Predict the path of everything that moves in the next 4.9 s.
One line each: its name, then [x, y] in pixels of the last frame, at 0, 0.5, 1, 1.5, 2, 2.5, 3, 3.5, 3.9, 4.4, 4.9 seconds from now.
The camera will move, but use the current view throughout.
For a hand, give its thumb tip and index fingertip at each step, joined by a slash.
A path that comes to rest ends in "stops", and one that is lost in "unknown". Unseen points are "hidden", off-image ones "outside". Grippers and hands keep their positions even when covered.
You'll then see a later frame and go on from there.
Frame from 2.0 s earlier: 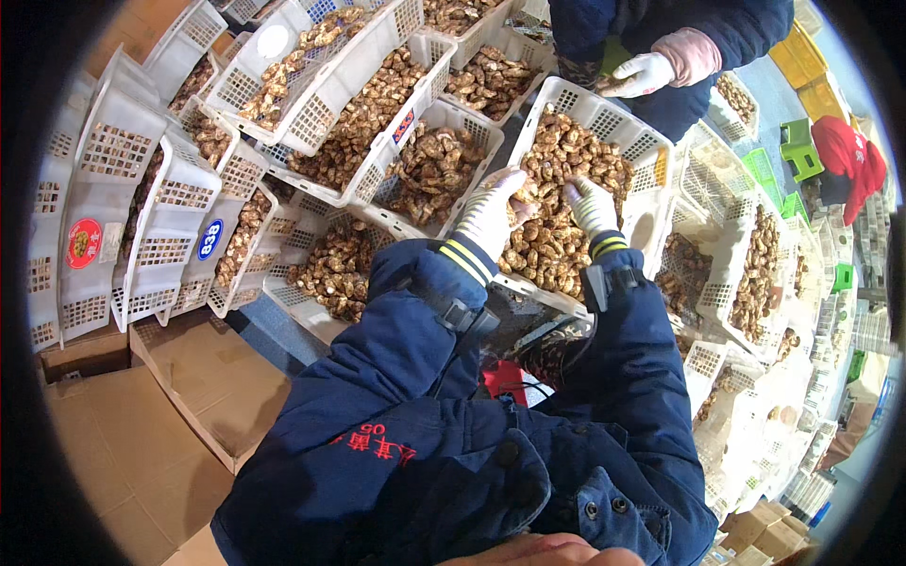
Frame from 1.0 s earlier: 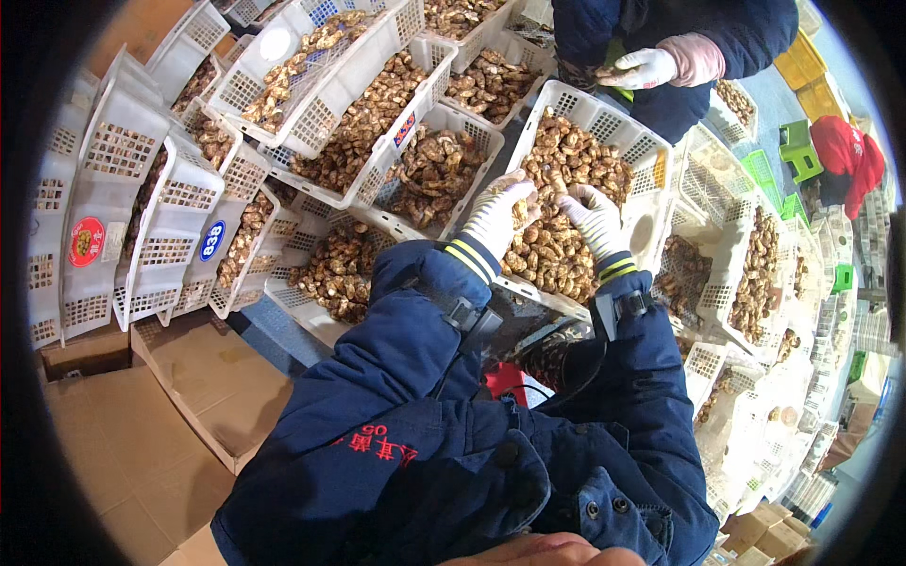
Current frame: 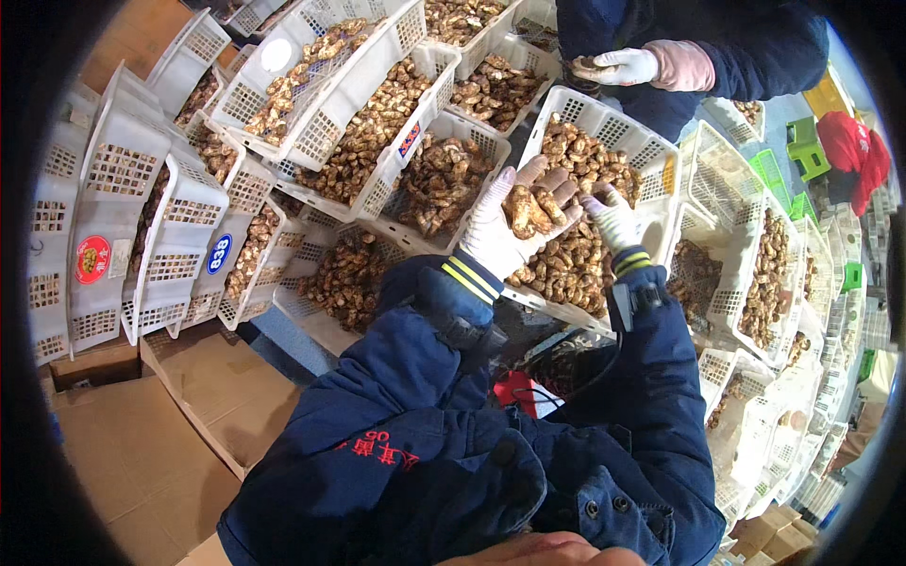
handful of brown mushrooms: [531, 211] [535, 208] [362, 154] hidden hidden hidden hidden hidden hidden hidden hidden
small brown mushroom: hidden hidden hidden hidden [558, 213] [630, 240] hidden hidden hidden hidden hidden
left hand: [508, 164]/[548, 161] [512, 165]/[547, 166] [339, 148]/[371, 136] [488, 168]/[499, 164] [514, 174]/[516, 166] [518, 175]/[519, 167] [520, 178]/[522, 170] [533, 178]/[538, 172] [528, 174]/[531, 168] [528, 177]/[531, 171] [541, 179]/[545, 174]
right hand: [586, 193]/[589, 185] [606, 215]/[599, 208] [640, 236]/[633, 227] [582, 237]/[589, 224] [557, 219]/[562, 200] [628, 245]/[635, 227] [633, 263]/[636, 250] [582, 251]/[590, 243] [663, 283]/[669, 283] [587, 243]/[590, 229] [603, 234]/[608, 227]

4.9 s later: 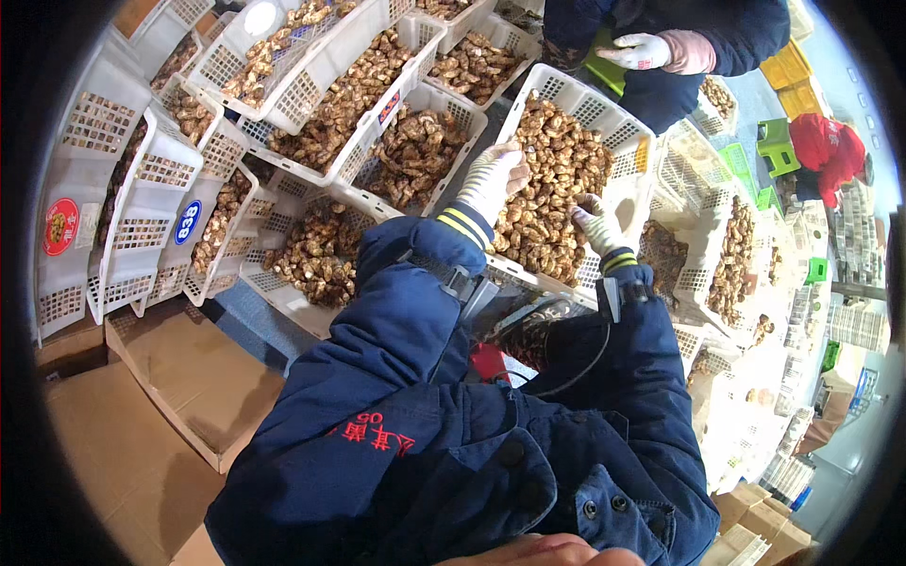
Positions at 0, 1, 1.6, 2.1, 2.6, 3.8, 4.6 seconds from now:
left hand: [515, 148]/[518, 143] [543, 146]/[562, 141] [536, 166]/[543, 156] [514, 135]/[528, 136] [504, 140]/[511, 140] [540, 167]/[544, 166] [539, 162]/[541, 161]
right hand: [571, 205]/[575, 198] [557, 218]/[558, 212] [573, 181]/[568, 175] [527, 220]/[533, 208] [516, 189]/[523, 175] [573, 179]/[564, 160] [562, 181]/[559, 161]

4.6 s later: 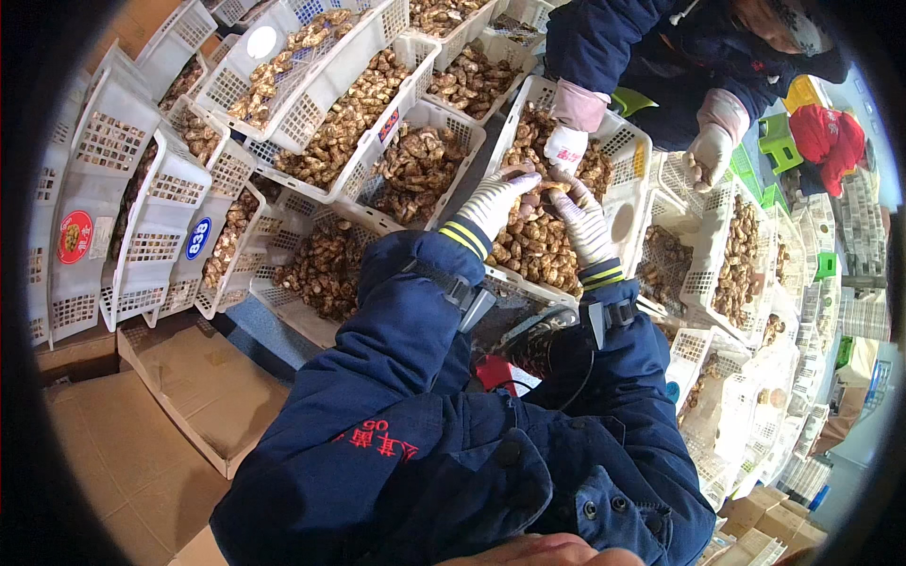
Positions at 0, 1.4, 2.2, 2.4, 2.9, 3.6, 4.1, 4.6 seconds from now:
dark-capped brown mushroom: hidden hidden [530, 196] [535, 192] [533, 183] [517, 169] [512, 159] [509, 166]
left hand: [533, 172]/[536, 171] [413, 124]/[440, 117] [516, 166]/[515, 156] [530, 170]/[530, 158] [537, 178]/[545, 169] [527, 162]/[532, 160] [526, 161]/[529, 156] [526, 167]/[525, 166]
right hand: [557, 189]/[554, 170] [557, 209]/[562, 204] [541, 193]/[545, 188] [537, 197]/[539, 188] [538, 200]/[531, 195] [540, 211]/[538, 199] [522, 245]/[531, 232] [543, 206]/[538, 199]

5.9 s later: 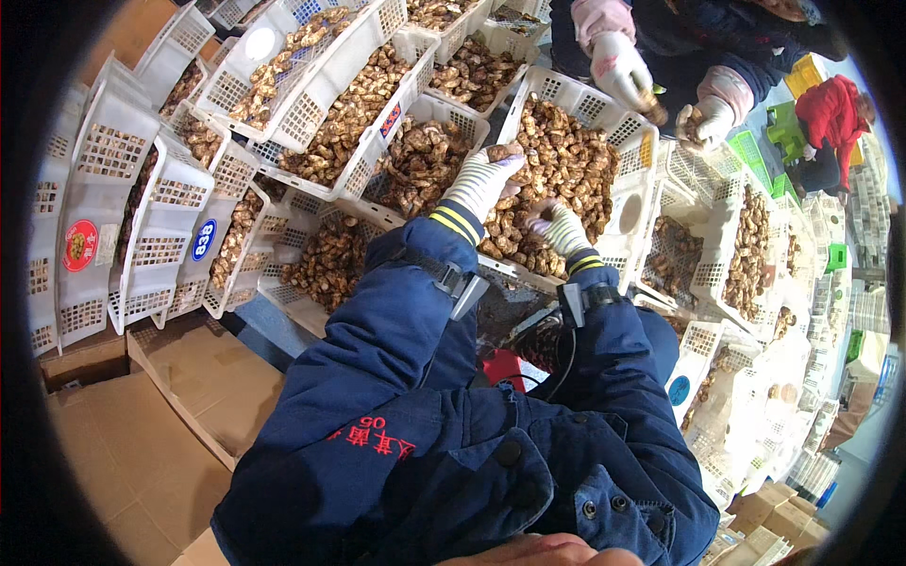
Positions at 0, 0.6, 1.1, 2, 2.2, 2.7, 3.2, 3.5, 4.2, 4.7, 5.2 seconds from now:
dark-capped brown mushroom: [503, 153] [507, 164] [518, 196] [535, 212] [534, 211] [535, 220] [537, 221] [535, 221] [539, 222] [536, 216] [532, 214]
left hand: [522, 155]/[519, 151] [520, 167]/[521, 156] [534, 194]/[531, 184] [543, 215]/[537, 199] [545, 217]/[541, 203] [550, 226]/[549, 213] [551, 228]/[551, 215] [549, 227]/[548, 215] [551, 230]/[552, 216] [547, 217]/[544, 202] [514, 182]/[543, 192]
right hand: [530, 219]/[532, 206] [550, 205]/[556, 179] [544, 229]/[548, 207] [557, 234]/[547, 229] [563, 231]/[554, 225] [563, 227]/[557, 224] [563, 230]/[553, 228] [563, 232]/[553, 232] [562, 230]/[553, 228] [569, 232]/[566, 220] [600, 230]/[584, 215]

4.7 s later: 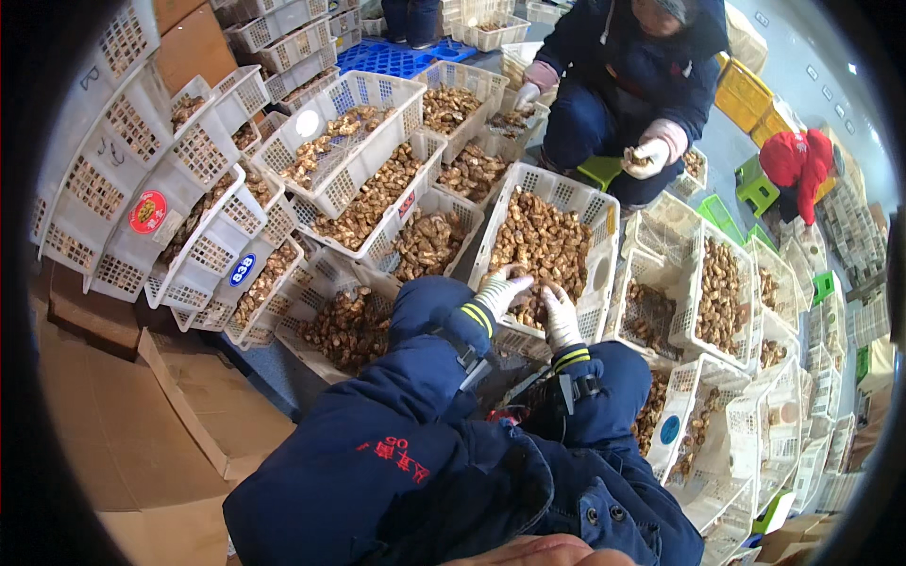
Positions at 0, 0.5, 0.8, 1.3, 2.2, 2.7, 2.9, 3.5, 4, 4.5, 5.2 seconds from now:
dark-capped brown mushroom: [518, 273] [515, 272] [513, 279] [453, 218] hidden hidden hidden hidden hidden hidden hidden
stubby brown mushroom: hidden hidden hidden hidden hidden hidden hidden [544, 292] [537, 291] [688, 275] hidden
left hand: [527, 272]/[525, 263] [500, 245]/[523, 254] [511, 254]/[522, 256] [438, 204]/[459, 205] [509, 269]/[525, 272] [506, 267]/[519, 260] [498, 259]/[515, 259] [512, 273]/[516, 257] [518, 266]/[525, 261] [517, 279]/[523, 275] [511, 270]/[527, 275]
right hand: [546, 284]/[543, 277] [569, 277]/[556, 269] [583, 274]/[557, 266] [581, 273]/[557, 265] [582, 273]/[563, 265] [521, 296]/[530, 281] [540, 284]/[538, 278] [566, 274]/[542, 275] [560, 275]/[531, 274] [680, 275]/[663, 261] [526, 297]/[528, 289]

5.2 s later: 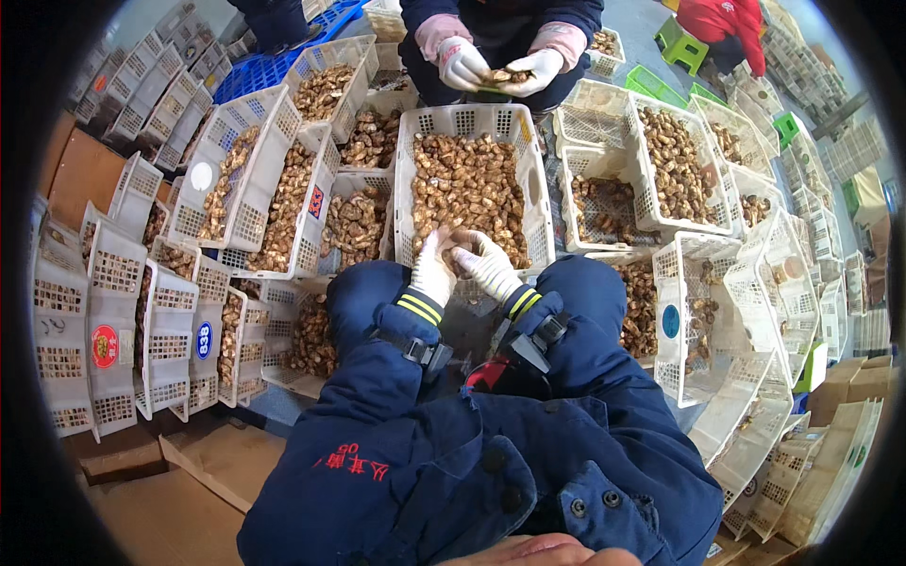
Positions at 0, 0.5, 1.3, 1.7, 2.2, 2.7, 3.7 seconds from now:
left hand: [430, 228]/[450, 225] [375, 183]/[390, 178] [401, 179]/[412, 178] [407, 178]/[414, 180] [433, 189]/[440, 186] [439, 192]/[447, 191] [432, 185]/[444, 186]
right hand: [456, 249]/[457, 238] [514, 178]/[511, 176] [500, 230]/[505, 219] [467, 194]/[472, 180] [459, 194]/[453, 182] [457, 181]/[457, 174] [467, 206]/[467, 183]

